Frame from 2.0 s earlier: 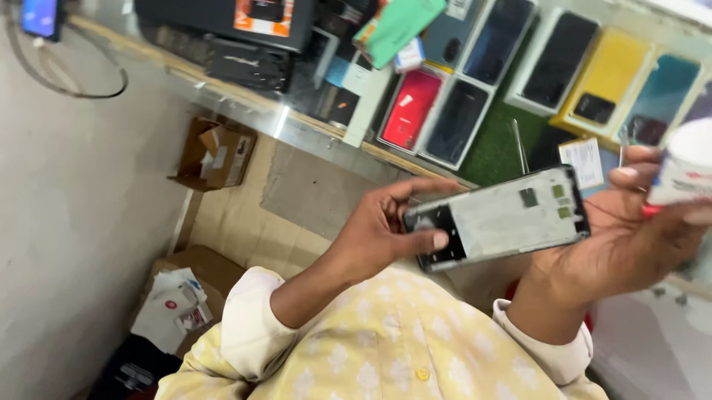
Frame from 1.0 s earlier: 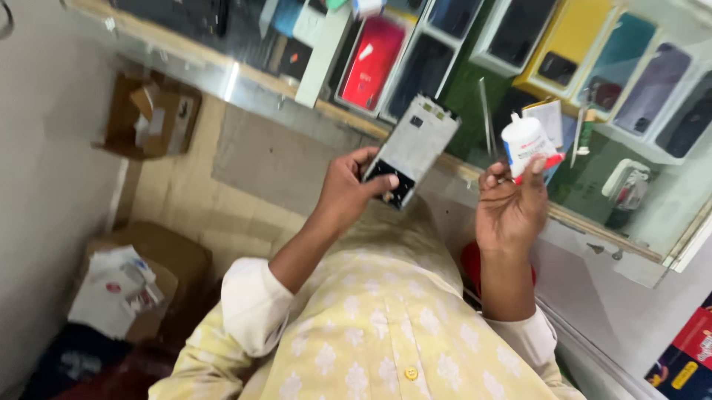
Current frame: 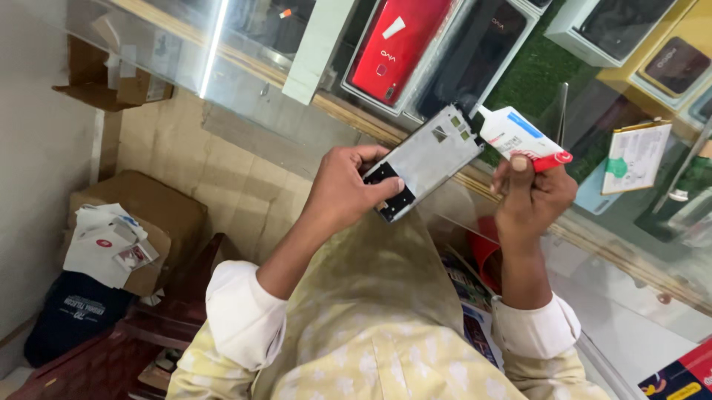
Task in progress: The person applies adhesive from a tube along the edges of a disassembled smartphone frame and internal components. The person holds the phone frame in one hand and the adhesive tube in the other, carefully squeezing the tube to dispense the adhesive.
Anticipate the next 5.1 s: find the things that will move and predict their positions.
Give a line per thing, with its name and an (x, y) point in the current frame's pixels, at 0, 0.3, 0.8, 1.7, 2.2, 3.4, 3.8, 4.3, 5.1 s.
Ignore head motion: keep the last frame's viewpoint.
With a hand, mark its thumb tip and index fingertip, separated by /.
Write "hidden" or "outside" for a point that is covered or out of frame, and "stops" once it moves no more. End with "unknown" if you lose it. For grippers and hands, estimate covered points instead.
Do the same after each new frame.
disassembled smartphone frame: (421, 163) (444, 144) (462, 116) (480, 103) (457, 105) (397, 120) (386, 95) (357, 75) (314, 53)
white and red adhesive tube: (521, 138) (541, 115) (557, 83) (583, 69) (560, 69) (493, 94) (492, 64) (474, 42) (437, 30)
left hand: (399, 183)/(399, 166) (420, 167)/(422, 151) (434, 143)/(436, 129) (452, 133)/(454, 113) (427, 135)/(430, 116) (370, 147)/(375, 127) (358, 128)/(363, 108) (327, 108)/(334, 87) (284, 87)/(292, 69)
right hand: (522, 154)/(512, 149) (544, 125)/(534, 135) (555, 95)/(566, 79) (582, 78)/(595, 60) (555, 80)/(567, 61) (491, 103)/(504, 82) (491, 75)/(504, 54) (468, 52)/(484, 34) (432, 41)/(448, 30)

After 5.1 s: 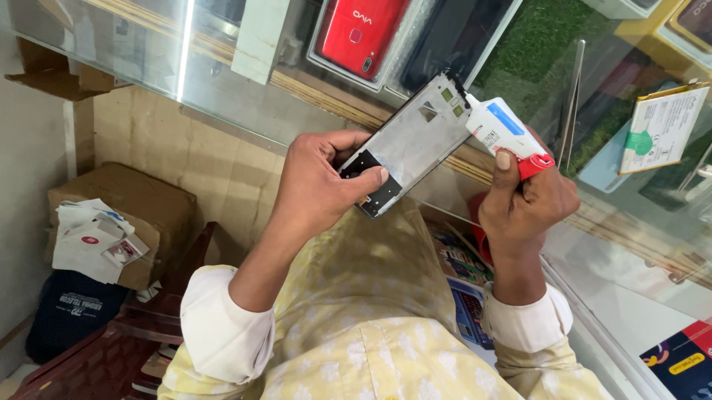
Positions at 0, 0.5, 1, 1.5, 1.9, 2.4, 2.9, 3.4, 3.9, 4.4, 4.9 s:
disassembled smartphone frame: (405, 144) (407, 135) (399, 151) (383, 130) (384, 117) (412, 136) (430, 145) (440, 128) (443, 123) (452, 77) (470, 46)
white and red adhesive tube: (507, 132) (516, 127) (504, 148) (496, 131) (502, 120) (523, 145) (538, 160) (554, 147) (559, 148) (594, 107) (617, 75)
left hand: (382, 173)/(385, 154) (384, 165)/(387, 144) (374, 180)/(379, 157) (356, 162)/(360, 137) (355, 151)/(361, 127) (384, 165)/(388, 143) (403, 172)/(406, 152) (412, 156)/(414, 135) (415, 150)/(417, 129) (420, 108)/(420, 86) (434, 79)/(433, 57)
right hand: (505, 144)/(515, 130) (512, 139)/(519, 127) (500, 162)/(505, 149) (491, 143)/(496, 131) (499, 136)/(499, 129) (520, 157)/(521, 147) (534, 172)/(535, 158) (553, 161)/(553, 148) (561, 156)/(561, 143) (597, 118)/(581, 112) (617, 86)/(601, 87)

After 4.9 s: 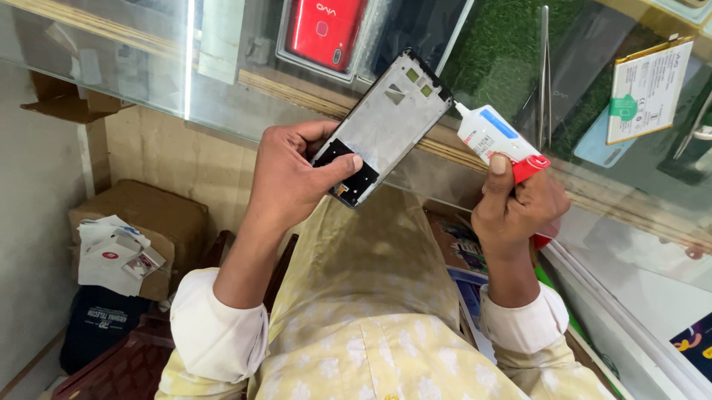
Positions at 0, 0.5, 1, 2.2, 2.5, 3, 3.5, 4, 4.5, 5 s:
disassembled smartphone frame: (382, 129) (393, 118) (409, 133) (459, 111) (453, 109) (471, 121) (473, 130) (475, 128) (477, 122) (482, 142)
white and red adhesive tube: (501, 140) (515, 134) (522, 150) (582, 83) (559, 79) (544, 90) (541, 99) (545, 103) (549, 96) (550, 123)
left hand: (355, 160)/(356, 138) (367, 148)/(368, 126) (385, 161)/(384, 145) (471, 136)/(465, 116) (461, 135)/(451, 116) (478, 144)/(471, 128) (481, 152)/(473, 137) (483, 151)/(475, 140) (486, 146)/(478, 135) (490, 162)/(484, 150)
right hand: (497, 153)/(496, 147) (511, 144)/(511, 137) (527, 164)/(522, 159) (594, 99)/(561, 88) (562, 96)/(542, 95) (542, 102)/(544, 103) (539, 109)/(541, 107) (544, 113)/(544, 111) (548, 107)/(546, 106) (550, 131)/(547, 129)

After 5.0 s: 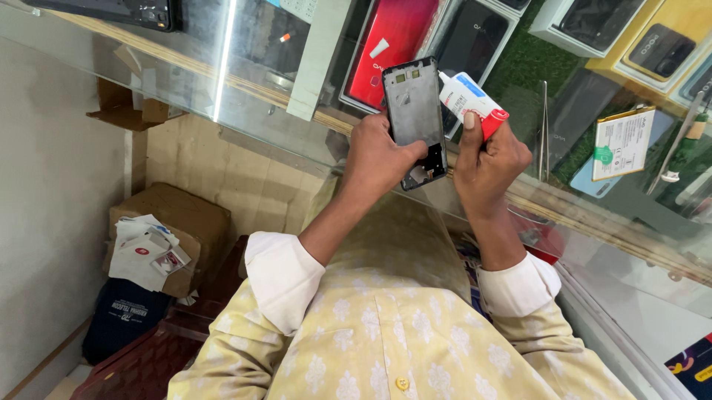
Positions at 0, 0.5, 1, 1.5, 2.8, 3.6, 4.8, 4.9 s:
disassembled smartphone frame: (415, 123) (418, 125) (418, 121) (421, 116) (423, 112) (429, 94) (423, 86) (422, 85)
white and red adhesive tube: (473, 103) (477, 109) (476, 103) (479, 102) (483, 110) (492, 100) (487, 103) (485, 105)
left hand: (422, 142)/(418, 132) (425, 146)/(420, 137) (426, 144)/(420, 134) (429, 137)/(424, 129) (430, 136)/(421, 124) (436, 121)/(430, 108) (432, 112)/(424, 100) (431, 112)/(423, 101)
right hand: (471, 110)/(472, 110) (476, 117)/(478, 117) (474, 113)/(478, 112) (480, 109)/(482, 110) (481, 118)/(481, 118) (493, 108)/(492, 109) (487, 113)/(489, 105) (485, 115)/(489, 105)

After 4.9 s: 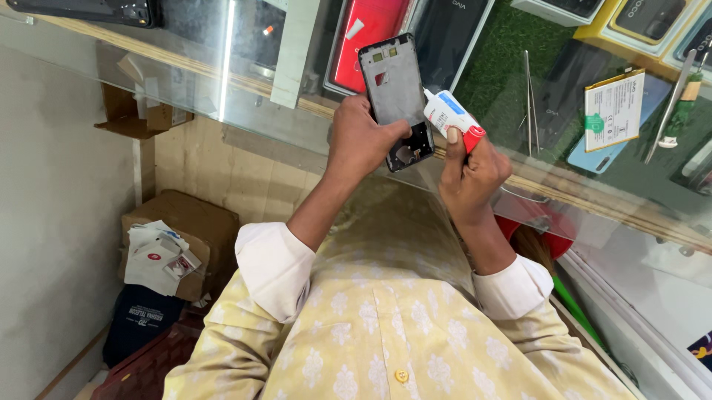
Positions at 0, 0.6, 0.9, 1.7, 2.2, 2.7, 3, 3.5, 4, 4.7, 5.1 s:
disassembled smartphone frame: (396, 102) (387, 86) (381, 72) (370, 32) (369, 19) outside outside outside outside outside outside
white and red adhesive tube: (453, 119) (445, 111) (443, 100) (440, 69) (441, 63) (445, 36) (445, 28) (447, 24) (446, 19) (441, 12) (440, 2)
left hand: (406, 127)/(399, 116) (398, 113)/(393, 101) (391, 98)/(387, 86) (381, 61)/(380, 51) (381, 52)/(379, 39) (378, 19)/(377, 9) (376, 7)/outside outside outside outside outside
right hand: (453, 128)/(456, 118) (446, 121)/(451, 106) (443, 107)/(451, 90) (440, 76)/(446, 59) (442, 70)/(446, 56) (444, 45)/(450, 27) (445, 37)/(447, 21) (445, 33)/(449, 20) (448, 28)/(452, 13) (441, 21)/(446, 12) (442, 11)/(445, 0)

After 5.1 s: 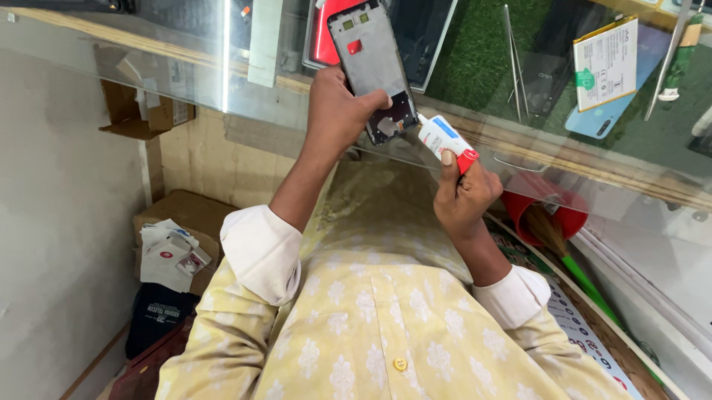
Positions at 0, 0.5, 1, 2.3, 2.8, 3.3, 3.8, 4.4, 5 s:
disassembled smartphone frame: (373, 70) (368, 67) (365, 68) (348, 74) (348, 76) (349, 84) (349, 80) (350, 72) (356, 77)
white and red adhesive tube: (447, 142) (444, 144) (442, 147) (425, 154) (425, 156) (425, 159) (437, 152) (428, 122) (434, 128)
left hand: (384, 97)/(383, 87) (379, 96)/(378, 84) (375, 97)/(374, 85) (361, 103)/(362, 89) (362, 108)/(361, 93) (361, 113)/(361, 99) (362, 109)/(361, 94) (363, 101)/(362, 88) (368, 104)/(367, 91)
right hand: (449, 150)/(450, 139) (446, 152)/(447, 143) (444, 154)/(446, 147) (428, 160)/(427, 155) (426, 162)/(427, 163) (427, 167)/(429, 162) (441, 159)/(436, 159) (431, 130)/(436, 113) (435, 135)/(440, 121)

